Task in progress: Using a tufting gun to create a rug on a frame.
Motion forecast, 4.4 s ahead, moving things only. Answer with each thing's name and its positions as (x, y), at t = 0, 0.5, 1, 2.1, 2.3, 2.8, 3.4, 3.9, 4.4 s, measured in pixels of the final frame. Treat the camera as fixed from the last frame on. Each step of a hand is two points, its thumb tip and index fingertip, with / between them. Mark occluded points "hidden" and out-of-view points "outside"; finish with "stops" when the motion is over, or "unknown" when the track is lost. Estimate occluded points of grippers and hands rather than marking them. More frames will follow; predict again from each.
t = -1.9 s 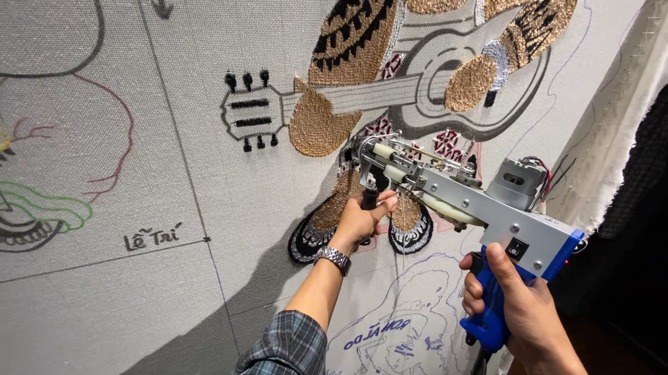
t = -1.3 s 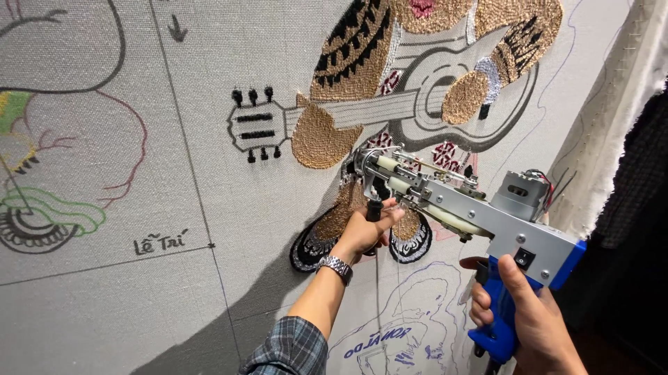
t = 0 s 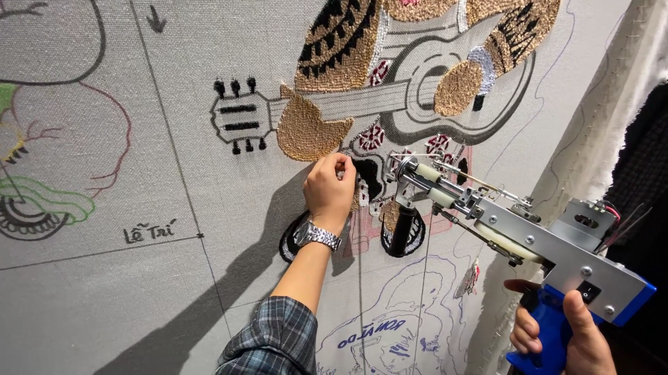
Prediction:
silver and blue tufting gun: (525, 235) (518, 234) (517, 236) (501, 231) (499, 230) (499, 232) (502, 231) (498, 227) (497, 226)
left hand: (351, 160)/(347, 163) (353, 160)/(345, 161) (360, 179)/(354, 182) (406, 233)/(401, 224) (406, 231)/(404, 229) stops
right hand: (578, 291)/(512, 287) (565, 287)/(508, 287) (565, 290)/(506, 288) (550, 283)/(501, 282) (545, 283)/(501, 282) (547, 282)/(499, 283) (551, 281)/(495, 284) (547, 277)/(499, 277) (545, 276)/(501, 278)

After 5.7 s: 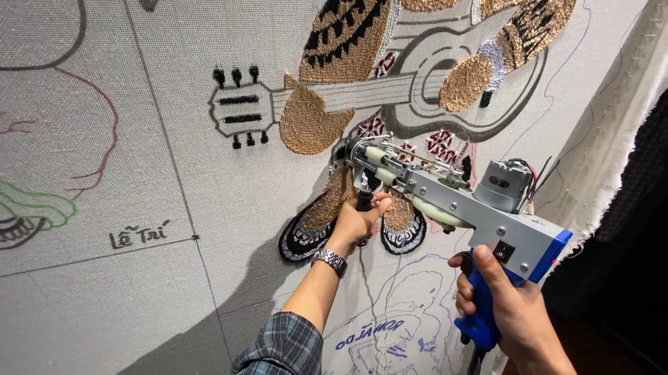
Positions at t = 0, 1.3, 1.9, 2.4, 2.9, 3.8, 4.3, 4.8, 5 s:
silver and blue tufting gun: (468, 213) (515, 227) (509, 227) (504, 226) (492, 225) (465, 217) (465, 213) (467, 213) (473, 215)
left hand: (390, 204)/(391, 201) (417, 220)/(409, 212) (412, 225)/(415, 223) (413, 228)/(413, 231) (407, 220)/(406, 221) (386, 202)/(385, 205) (385, 198)/(388, 198) (386, 193)/(387, 194) (391, 198)/(389, 196)
right hand: (478, 248)/(460, 266) (559, 279)/(499, 283) (555, 278)/(497, 281) (556, 279)/(496, 281) (530, 264)/(492, 274) (471, 254)/(454, 269) (473, 247)/(456, 266) (477, 247)/(458, 265) (486, 251)/(459, 265)

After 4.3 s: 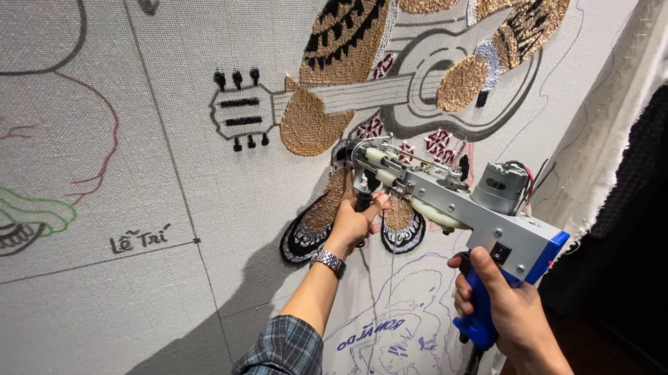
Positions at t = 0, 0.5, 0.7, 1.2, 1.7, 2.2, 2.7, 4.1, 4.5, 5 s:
silver and blue tufting gun: (466, 214) (467, 214) (474, 216) (518, 230) (504, 228) (498, 223) (467, 215) (495, 222) (538, 237) (379, 239)
left hand: (384, 199)/(387, 199) (386, 195)/(386, 195) (391, 200)/(389, 197) (419, 221)/(422, 223) (417, 226)/(417, 230) (414, 223)/(414, 225) (396, 206)/(395, 204) (411, 214)/(410, 206) (430, 227)/(433, 228) (312, 269)/(317, 263)
right hand: (475, 248)/(458, 268) (479, 248)/(460, 267) (488, 253)/(461, 267) (565, 283)/(506, 281) (553, 276)/(500, 280) (546, 269)/(497, 275) (478, 254)/(458, 262) (532, 269)/(493, 275) (590, 290)/(524, 286) (478, 226)/(443, 220)

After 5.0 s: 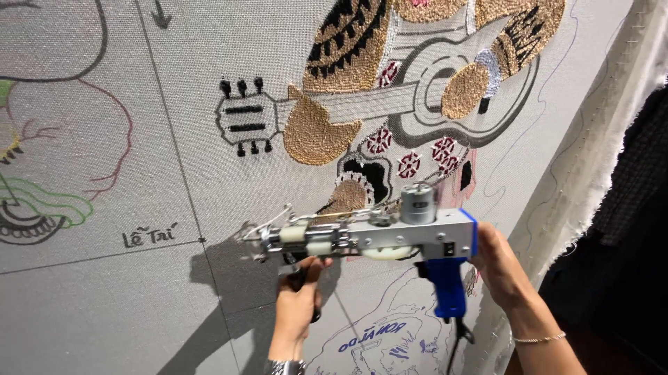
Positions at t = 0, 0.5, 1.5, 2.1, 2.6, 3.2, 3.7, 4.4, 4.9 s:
silver and blue tufting gun: (381, 237) (307, 280) (309, 275) (315, 284) (318, 287) (322, 289) (327, 294) (329, 295) (331, 299)
left hand: (316, 266)/(321, 260) (249, 309)/(253, 307) (255, 304)/(263, 305) (260, 307)/(262, 307) (262, 312)/(256, 308) (268, 312)/(265, 311) (269, 319)/(265, 315) (273, 317)/(267, 312) (273, 320)/(262, 323)
right hand: (477, 225)/(444, 220) (359, 171)/(365, 170) (359, 161)/(364, 164) (358, 161)/(363, 163) (355, 166)/(362, 166) (357, 167)/(361, 167) (362, 174)/(367, 175) (367, 164)/(372, 164) (364, 161)/(368, 160)

